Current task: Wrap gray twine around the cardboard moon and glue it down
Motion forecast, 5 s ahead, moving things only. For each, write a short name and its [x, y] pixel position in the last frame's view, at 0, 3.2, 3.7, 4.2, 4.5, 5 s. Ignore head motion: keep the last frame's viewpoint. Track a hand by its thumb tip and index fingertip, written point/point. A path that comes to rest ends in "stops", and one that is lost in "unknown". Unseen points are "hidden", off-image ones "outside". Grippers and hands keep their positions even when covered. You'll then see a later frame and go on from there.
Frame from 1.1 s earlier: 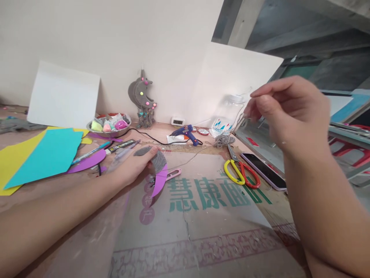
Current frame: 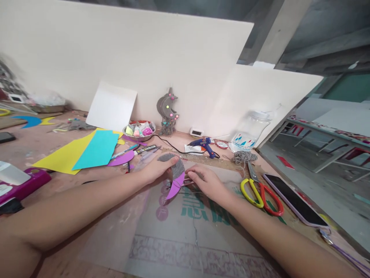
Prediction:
gray twine strand: [187, 176] [216, 189] [216, 189] hidden hidden hidden
left hand: [178, 158]/[179, 162] [182, 163]/[174, 172] stops

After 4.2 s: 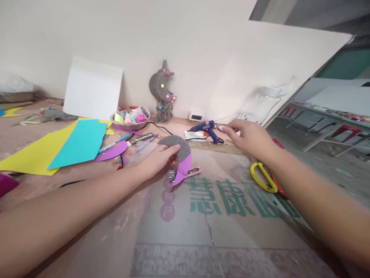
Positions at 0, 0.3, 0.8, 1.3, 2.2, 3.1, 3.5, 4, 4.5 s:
blue hot glue gun: [207, 128] [206, 127] [212, 124] [231, 140] [212, 167] [211, 167] [211, 167] [213, 166] [214, 165]

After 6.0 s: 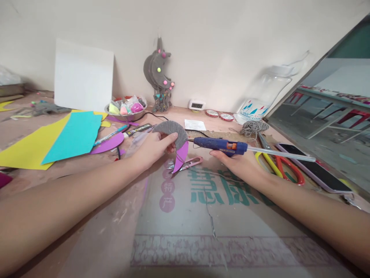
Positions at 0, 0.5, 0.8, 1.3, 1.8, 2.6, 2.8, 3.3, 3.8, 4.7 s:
purple cardboard moon with gray twine wrapping: [181, 137] [181, 137] [181, 136] [181, 137] [181, 137] [181, 136] [180, 135] [182, 138] [186, 143] [189, 149]
blue hot glue gun: [221, 145] [221, 144] [228, 131] [213, 110] [211, 115] stops
pink thread snips: [187, 164] [187, 164] [187, 164] [187, 164] [187, 164] [194, 184] stops
gray twine strand: hidden hidden hidden hidden hidden [193, 164] [192, 165] [196, 153] [197, 151] [198, 148]
left hand: [178, 134]/[175, 147] [178, 135]/[176, 147] [178, 134]/[175, 144] [177, 134]/[175, 146] [177, 133]/[175, 145] [176, 133]/[174, 145] [175, 132]/[173, 145] [179, 134]/[175, 148] [183, 140]/[178, 152] [188, 146]/[181, 158]
right hand: [210, 150]/[211, 147] [211, 149]/[210, 146] [221, 137]/[219, 147] [209, 116]/[212, 119] [214, 130]/[215, 132] [200, 162]/[196, 156] [196, 172]/[201, 165] [202, 152]/[201, 156] [201, 150]/[201, 152] [202, 146]/[202, 148]

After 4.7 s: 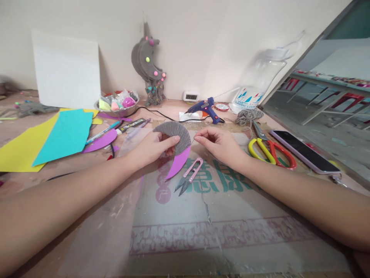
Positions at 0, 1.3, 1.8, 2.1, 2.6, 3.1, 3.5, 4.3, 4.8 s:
left hand: [181, 138]/[175, 151] [182, 134]/[174, 146] [186, 142]/[177, 156] [188, 143]/[178, 156] [184, 137]/[175, 152] [185, 140]/[171, 155] [185, 142]/[173, 156] [188, 145]/[173, 156] [186, 147]/[171, 152]
right hand: [197, 138]/[196, 140] [197, 136]/[192, 138] [194, 141]/[193, 149] [193, 140]/[192, 148] [196, 140]/[194, 134] [192, 145]/[193, 147] [193, 143]/[194, 145] [194, 140]/[192, 146] [196, 138]/[198, 146]

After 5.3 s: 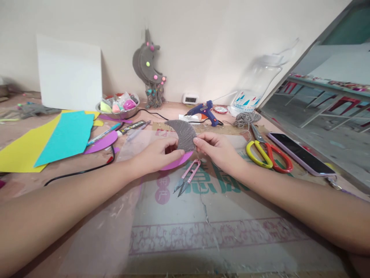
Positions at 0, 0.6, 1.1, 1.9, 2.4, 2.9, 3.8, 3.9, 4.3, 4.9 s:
purple cardboard moon with gray twine wrapping: [186, 140] [185, 141] [182, 138] [180, 142] [178, 138] [182, 139] [182, 141] [181, 139] [180, 134] [183, 136]
gray twine strand: [195, 141] [193, 143] [190, 147] [189, 148] [196, 143] [191, 144] [192, 141] [193, 138] [193, 135] [192, 139]
left hand: [185, 151]/[172, 155] [184, 146]/[170, 152] [182, 140]/[167, 149] [184, 152]/[171, 159] [182, 145]/[169, 151] [184, 142]/[172, 155] [183, 141]/[174, 153] [183, 140]/[174, 152] [181, 135]/[172, 147] [183, 138]/[175, 148]
right hand: [194, 140]/[197, 148] [193, 142]/[194, 149] [190, 147]/[190, 151] [190, 146]/[191, 152] [204, 131]/[201, 130] [189, 148]/[187, 151] [194, 140]/[193, 155] [195, 138]/[195, 153] [196, 138]/[199, 148] [189, 148]/[190, 155]

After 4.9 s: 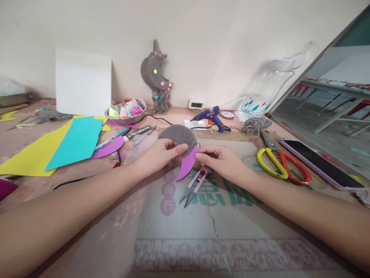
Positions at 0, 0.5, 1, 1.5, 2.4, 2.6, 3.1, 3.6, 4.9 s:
purple cardboard moon with gray twine wrapping: [190, 144] [192, 142] [191, 142] [192, 141] [182, 142] [183, 142] [186, 151] stops
pink thread snips: [194, 186] [194, 186] [194, 186] [194, 186] [193, 193] [188, 191] [202, 151] [199, 158] [198, 161]
left hand: [189, 146]/[181, 156] [190, 150]/[182, 163] [188, 150]/[182, 158] [180, 136]/[181, 151] [177, 134]/[175, 147] [179, 136]/[175, 147] [183, 144]/[179, 155] [185, 148]/[181, 161] [183, 146]/[179, 158]
right hand: [196, 156]/[196, 163] [198, 153]/[199, 160] [198, 152]/[200, 159] [199, 154]/[203, 163] [201, 200]/[190, 189] [200, 189]/[188, 188] [204, 158]/[200, 145] [198, 163]/[195, 154] [196, 165]/[195, 158]

